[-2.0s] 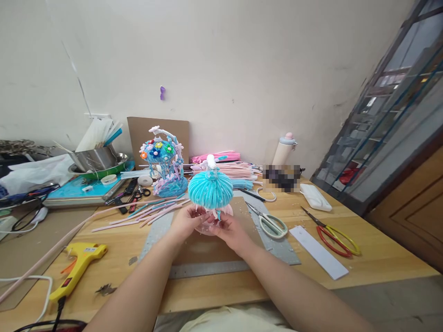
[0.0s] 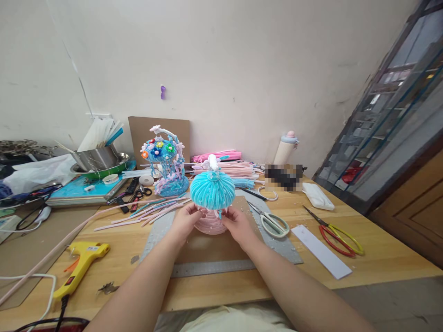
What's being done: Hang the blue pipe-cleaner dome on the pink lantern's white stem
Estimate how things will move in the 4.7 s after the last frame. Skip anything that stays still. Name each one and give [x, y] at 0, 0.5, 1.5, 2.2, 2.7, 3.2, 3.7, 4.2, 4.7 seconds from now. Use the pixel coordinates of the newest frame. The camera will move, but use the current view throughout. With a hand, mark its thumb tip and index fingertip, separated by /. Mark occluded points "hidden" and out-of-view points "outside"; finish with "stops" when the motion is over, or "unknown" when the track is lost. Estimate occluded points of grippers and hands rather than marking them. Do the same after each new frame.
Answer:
left hand: [208, 208]/[206, 211] [198, 202]/[198, 203] [185, 198]/[184, 196] [213, 223]/[215, 220] [205, 225]/[208, 224] [199, 224]/[200, 221] [195, 228]/[197, 225] [191, 224]/[187, 211] [206, 233]/[200, 205]
right hand: [218, 215]/[218, 216] [219, 214]/[219, 217] [227, 215]/[228, 209] [210, 218]/[206, 211] [206, 218]/[206, 223] [207, 215]/[208, 220] [210, 223]/[206, 220] [242, 221]/[240, 212] [217, 235]/[219, 208]

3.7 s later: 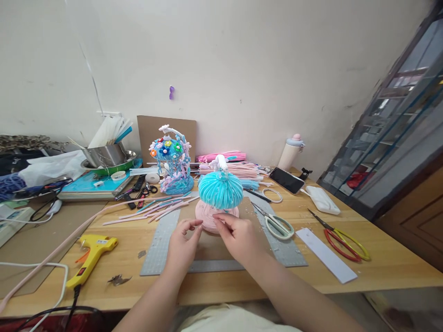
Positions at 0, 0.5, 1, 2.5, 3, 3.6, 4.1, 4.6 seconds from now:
left hand: [202, 225]/[203, 222] [198, 221]/[194, 209] [211, 231]/[206, 204] [208, 224]/[205, 208] [208, 223]/[205, 207] [207, 223]/[204, 210] stops
right hand: [217, 221]/[213, 217] [248, 220]/[246, 212] [222, 233]/[224, 207] [235, 222]/[236, 199] [251, 203]/[250, 194] [256, 209]/[254, 210] [257, 210]/[257, 213] [261, 198]/[261, 202]

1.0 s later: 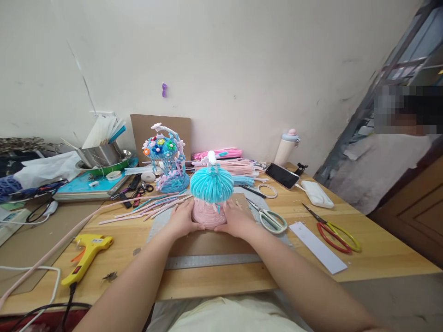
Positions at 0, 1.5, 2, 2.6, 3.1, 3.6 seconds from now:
right hand: [216, 229]/[218, 204] [229, 218]/[230, 195] [245, 199]/[245, 190] [250, 205]/[248, 206] [250, 206]/[251, 209] [255, 194]/[255, 198]

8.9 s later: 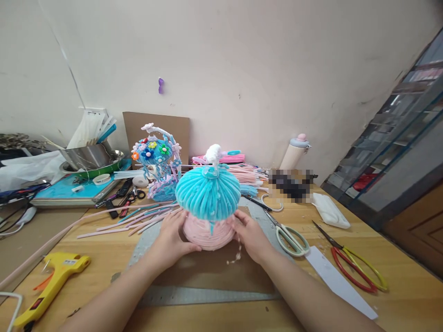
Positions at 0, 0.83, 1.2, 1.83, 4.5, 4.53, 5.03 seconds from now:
pipe-cleaner lantern with blue dome and pink base: [209, 202] [253, 177] [251, 174] [257, 172] [196, 209] [196, 209] [204, 204]
left hand: [201, 247]/[194, 213] [182, 215]/[183, 203] [203, 217]/[208, 204] [242, 266]/[243, 237] [185, 218]/[187, 216] [182, 218]/[185, 217] [184, 224]/[183, 215]
right hand: [227, 223]/[226, 207] [257, 207]/[254, 201] [259, 205]/[257, 201] [263, 203]/[261, 198] [230, 250]/[236, 210] [231, 248]/[238, 210] [347, 199]/[335, 216]

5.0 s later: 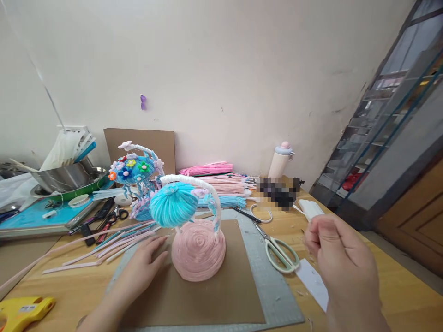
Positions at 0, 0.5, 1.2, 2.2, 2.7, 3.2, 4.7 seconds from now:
pipe-cleaner lantern with blue dome and pink base: [188, 224] [188, 224] [188, 224] [184, 226] [183, 230] [182, 230] [176, 227]
bundle of pale pink pipe cleaners: [219, 184] [219, 184] [219, 184] [219, 184] [219, 184] [206, 182] [211, 161]
left hand: [166, 249]/[167, 237] [171, 263]/[173, 247] [175, 260]/[179, 245] [204, 250]/[213, 232] [203, 253]/[211, 231] [194, 240]/[201, 240] [201, 240]/[206, 240]
right hand: [322, 219]/[313, 237] [273, 312]/[267, 315] [215, 269]/[216, 230] unknown

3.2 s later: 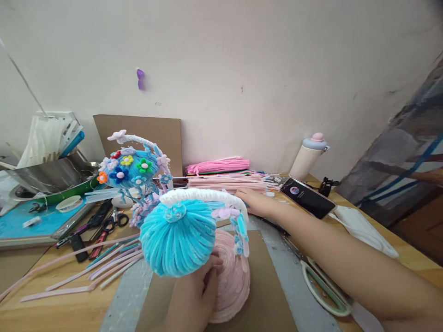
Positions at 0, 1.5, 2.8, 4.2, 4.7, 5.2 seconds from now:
bundle of pale pink pipe cleaners: [221, 184] [225, 156] [223, 161] [220, 156] [219, 167] [219, 167]
bundle of pale lilac pipe cleaners: hidden [236, 180] [236, 180] [236, 180] [244, 170] [231, 151]
left hand: [213, 268]/[222, 267] [223, 270]/[230, 268] unknown
right hand: [241, 210]/[236, 202] [231, 162]/[231, 154] [237, 177]/[235, 173] [235, 165]/[235, 162] [234, 174]/[234, 170] [239, 156]/[241, 156]

